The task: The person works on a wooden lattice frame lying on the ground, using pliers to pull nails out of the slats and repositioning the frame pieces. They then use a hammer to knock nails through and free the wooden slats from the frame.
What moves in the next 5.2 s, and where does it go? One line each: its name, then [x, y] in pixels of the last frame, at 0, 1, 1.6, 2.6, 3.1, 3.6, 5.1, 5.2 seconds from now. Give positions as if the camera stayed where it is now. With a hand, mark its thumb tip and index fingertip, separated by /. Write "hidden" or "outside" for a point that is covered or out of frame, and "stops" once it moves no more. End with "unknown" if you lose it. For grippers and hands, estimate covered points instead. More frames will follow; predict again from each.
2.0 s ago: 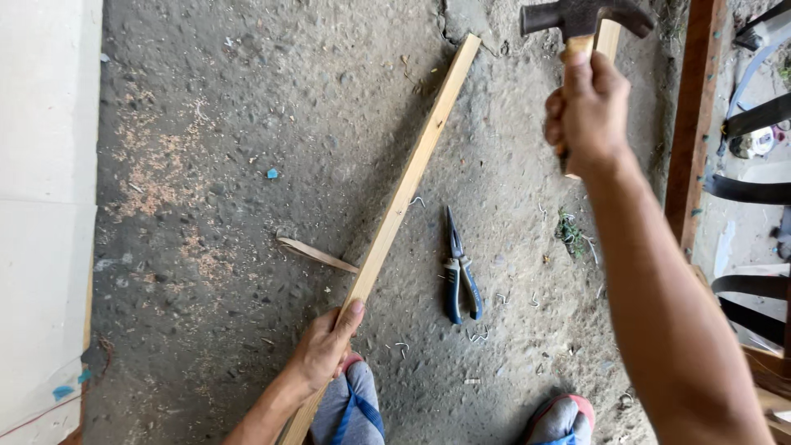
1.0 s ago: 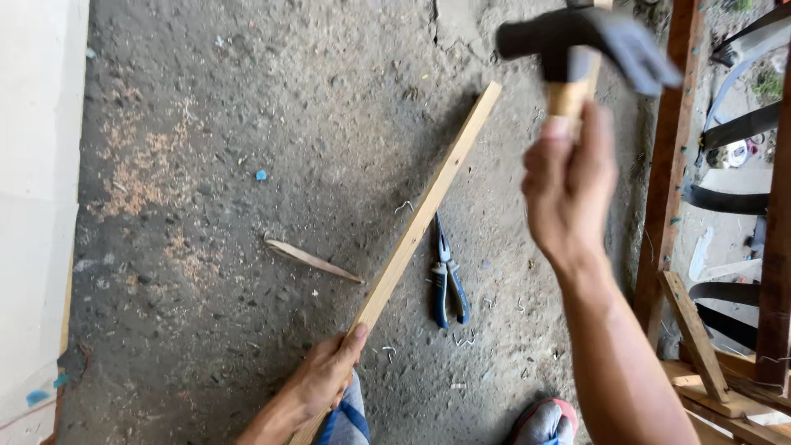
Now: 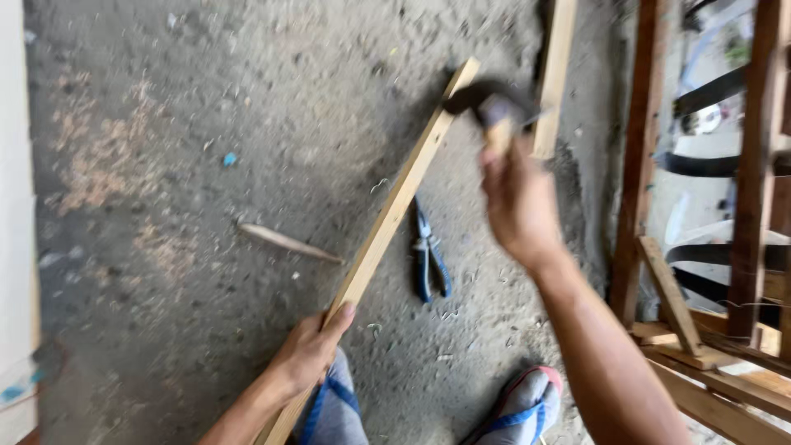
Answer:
claw hammer with wooden handle: [497, 124] [549, 61] [422, 205] [518, 108] [483, 146] [500, 162] [510, 165] [498, 146]
long pale wooden slat: [374, 247] [376, 237] [381, 243] [388, 244] [391, 252] [385, 253] [356, 227] [355, 228]
left hand: [348, 310]/[348, 341] [347, 299]/[347, 327] [356, 304]/[348, 339] [368, 293]/[357, 315] [370, 306]/[362, 330] [363, 308]/[349, 322] [337, 296]/[331, 302] [338, 295]/[325, 292]
right hand: [492, 154]/[490, 156] [550, 84]/[548, 104] [435, 222]/[428, 188] [520, 132]/[515, 131] [487, 163]/[490, 153] [501, 179]/[499, 185] [496, 181]/[490, 188] [491, 162]/[484, 167]

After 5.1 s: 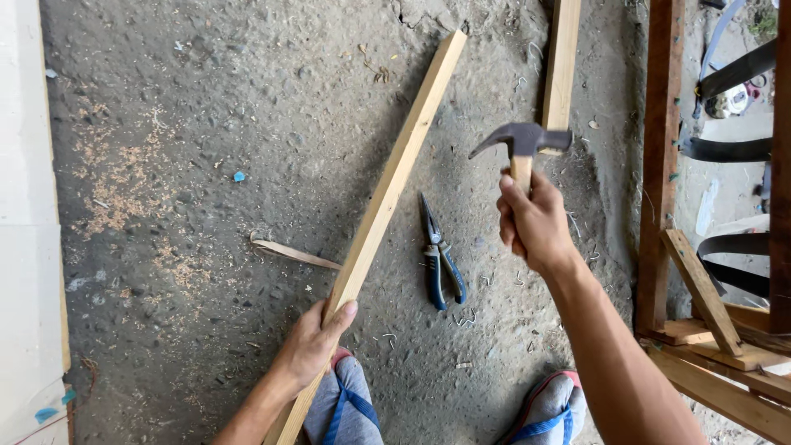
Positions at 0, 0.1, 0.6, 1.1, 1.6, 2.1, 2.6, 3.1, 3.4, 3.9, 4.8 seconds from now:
claw hammer with wooden handle: [522, 163] [508, 144] [470, 122] [475, 127] [495, 134] [460, 114] [415, 127] [425, 94] [435, 97] [424, 91] [416, 138]
long pale wooden slat: [368, 235] [368, 236] [365, 241] [373, 238] [381, 210] [361, 220] [360, 229] [354, 229] [352, 228] [346, 237] [356, 244]
left hand: [352, 305]/[348, 310] [353, 304]/[342, 301] [356, 304]/[327, 301] [343, 349]/[334, 321] [354, 350]/[351, 333] [331, 298]/[345, 324] [341, 300]/[353, 319] [332, 298]/[342, 309] [340, 303]/[317, 316] [390, 184]/[350, 143] [388, 171]/[371, 145]
right hand: [507, 180]/[503, 188] [501, 161]/[494, 166] [465, 135]/[462, 149] [472, 137]/[468, 154] [471, 152]/[480, 157] [454, 131]/[451, 125] [417, 141]/[425, 118] [426, 109]/[434, 104] [430, 113]/[442, 112] [422, 106]/[433, 103] [425, 136]/[428, 130]

